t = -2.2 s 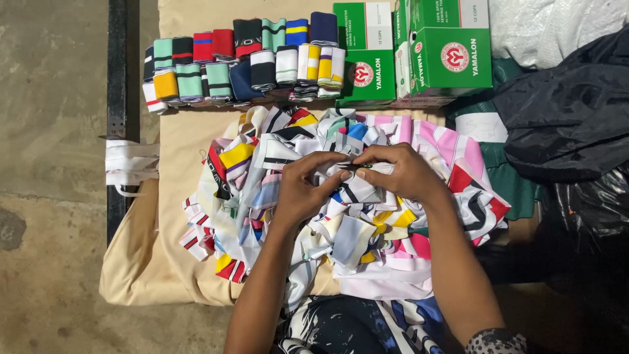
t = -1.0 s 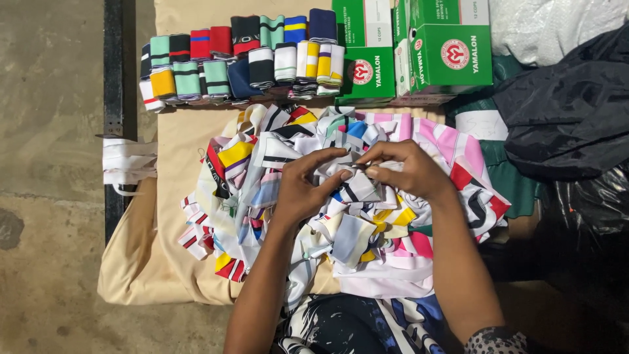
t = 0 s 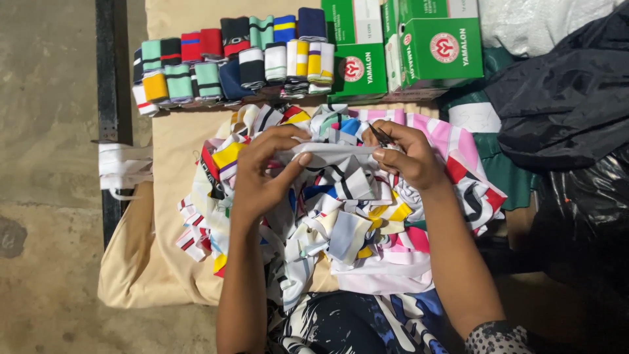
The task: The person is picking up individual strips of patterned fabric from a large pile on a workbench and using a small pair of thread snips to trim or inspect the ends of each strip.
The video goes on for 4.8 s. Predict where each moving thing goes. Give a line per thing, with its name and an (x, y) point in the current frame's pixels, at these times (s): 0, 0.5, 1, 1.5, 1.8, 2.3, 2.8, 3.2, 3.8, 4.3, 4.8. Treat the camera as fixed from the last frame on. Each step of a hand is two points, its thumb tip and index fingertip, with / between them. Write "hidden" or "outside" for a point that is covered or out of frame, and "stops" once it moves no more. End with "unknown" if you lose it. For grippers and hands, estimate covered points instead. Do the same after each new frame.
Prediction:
small black thread snips: (382, 139) (398, 120) (381, 131) (375, 135) (368, 144) (367, 141) (370, 140) (373, 143) (354, 163) (353, 160) (349, 161)
white fabric piece with black stripes: (342, 165) (344, 165) (338, 164) (344, 169) (345, 169) (346, 170) (347, 172) stops
left hand: (310, 154)/(306, 150) (317, 161)/(317, 150) (299, 149)/(308, 143) (334, 167)/(333, 142) (322, 155)/(327, 148) (324, 163)/(339, 156) (339, 171)/(345, 163) (336, 169)/(336, 153) (338, 168)/(331, 150) stops
right hand: (371, 151)/(372, 149) (389, 136)/(384, 134) (373, 147)/(370, 145) (366, 151)/(364, 150) (361, 158)/(359, 156) (359, 155)/(360, 156) (363, 150)/(362, 149) (388, 148)/(365, 140) (364, 165)/(345, 160) (360, 164)/(347, 159) (357, 162)/(345, 158)

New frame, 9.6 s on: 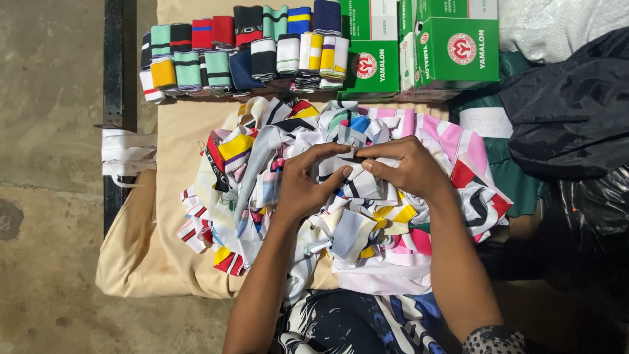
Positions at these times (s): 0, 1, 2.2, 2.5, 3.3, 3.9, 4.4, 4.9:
small black thread snips: (357, 160) (352, 161) (381, 141) (377, 142) (371, 137) (380, 126) (365, 151) (366, 154)
left hand: (350, 169)/(346, 145) (352, 172)/(350, 145) (334, 153)/(333, 136) (318, 154)/(334, 162) (329, 155)/(346, 146) (338, 161)/(341, 151) (340, 159)/(340, 142) (341, 161)/(337, 141)
right hand: (367, 163)/(354, 158) (366, 164)/(352, 158) (375, 153)/(374, 149) (372, 154)/(370, 152) (367, 149)/(367, 149) (372, 138)/(371, 136) (370, 156)/(355, 151) (370, 158)/(357, 150)

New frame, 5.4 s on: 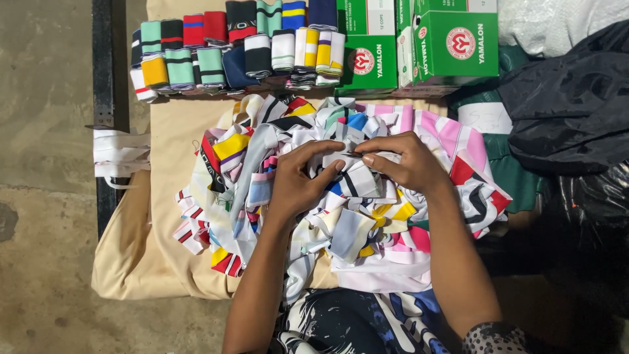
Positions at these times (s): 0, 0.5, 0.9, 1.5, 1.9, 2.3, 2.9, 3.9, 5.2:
small black thread snips: (358, 154) (354, 155) (352, 154) (352, 154) (352, 153) (358, 152) (350, 156) (346, 155) (362, 142)
right hand: (365, 158)/(352, 150) (360, 158)/(350, 151) (361, 156)/(350, 151) (361, 157)/(350, 150) (361, 155)/(349, 150) (366, 155)/(355, 148) (361, 158)/(349, 152) (356, 157)/(345, 152) (355, 154)/(345, 129)

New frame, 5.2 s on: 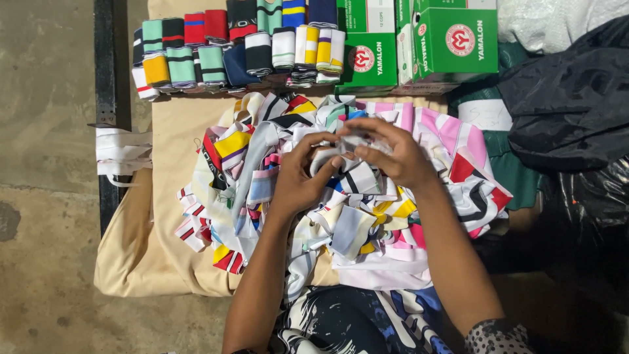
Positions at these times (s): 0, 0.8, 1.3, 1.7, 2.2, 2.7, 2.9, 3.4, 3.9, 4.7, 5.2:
small black thread snips: (362, 139) (367, 142) (362, 145) (356, 157) (373, 139) (352, 151) (351, 152) (349, 155) (347, 154) (350, 156) (344, 158)
left hand: (342, 161)/(340, 138) (329, 159)/(316, 159) (336, 163)/(332, 158) (331, 159)/(334, 150) (328, 155)/(327, 141) (332, 157)/(330, 139) (331, 159)/(330, 140) (337, 162)/(339, 143) (338, 164)/(341, 146) stops
right hand: (355, 150)/(345, 126) (357, 151)/(357, 144) (356, 153)/(356, 148) (367, 157)/(355, 158) (380, 141)/(365, 127) (359, 154)/(348, 146) (359, 155)/(346, 149) (359, 157)/(349, 151) (359, 156)/(348, 154) (360, 158)/(350, 152) (355, 159)/(346, 155)

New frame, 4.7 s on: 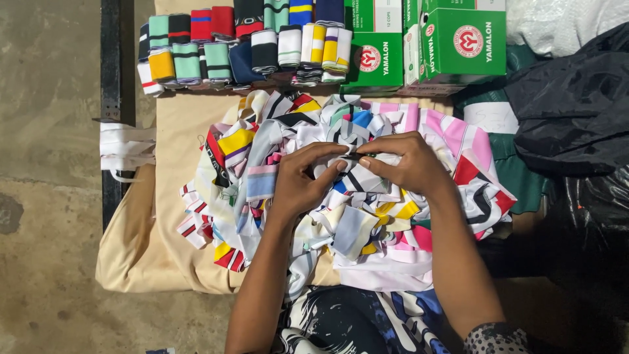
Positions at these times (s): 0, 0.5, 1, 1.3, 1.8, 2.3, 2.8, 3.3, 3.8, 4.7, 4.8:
small black thread snips: (355, 156) (349, 158) (349, 157) (350, 156) (375, 145) (377, 144) (369, 141) (377, 138) (359, 159) (356, 154) (355, 154)
left hand: (341, 164)/(346, 147) (345, 163)/(349, 147) (345, 164)/(348, 147) (345, 164)/(349, 146) (329, 158)/(330, 127) (342, 168)/(342, 156) (328, 155)/(343, 157) (340, 161)/(343, 155) (341, 162)/(339, 145) stops
right hand: (365, 158)/(354, 153) (359, 159)/(350, 155) (360, 159)/(352, 155) (362, 159)/(354, 156) (380, 148)/(370, 138) (370, 153)/(369, 144) (364, 149)/(363, 145) (376, 148)/(366, 132) (367, 165)/(352, 153) (366, 156)/(356, 151) (365, 157)/(356, 152)

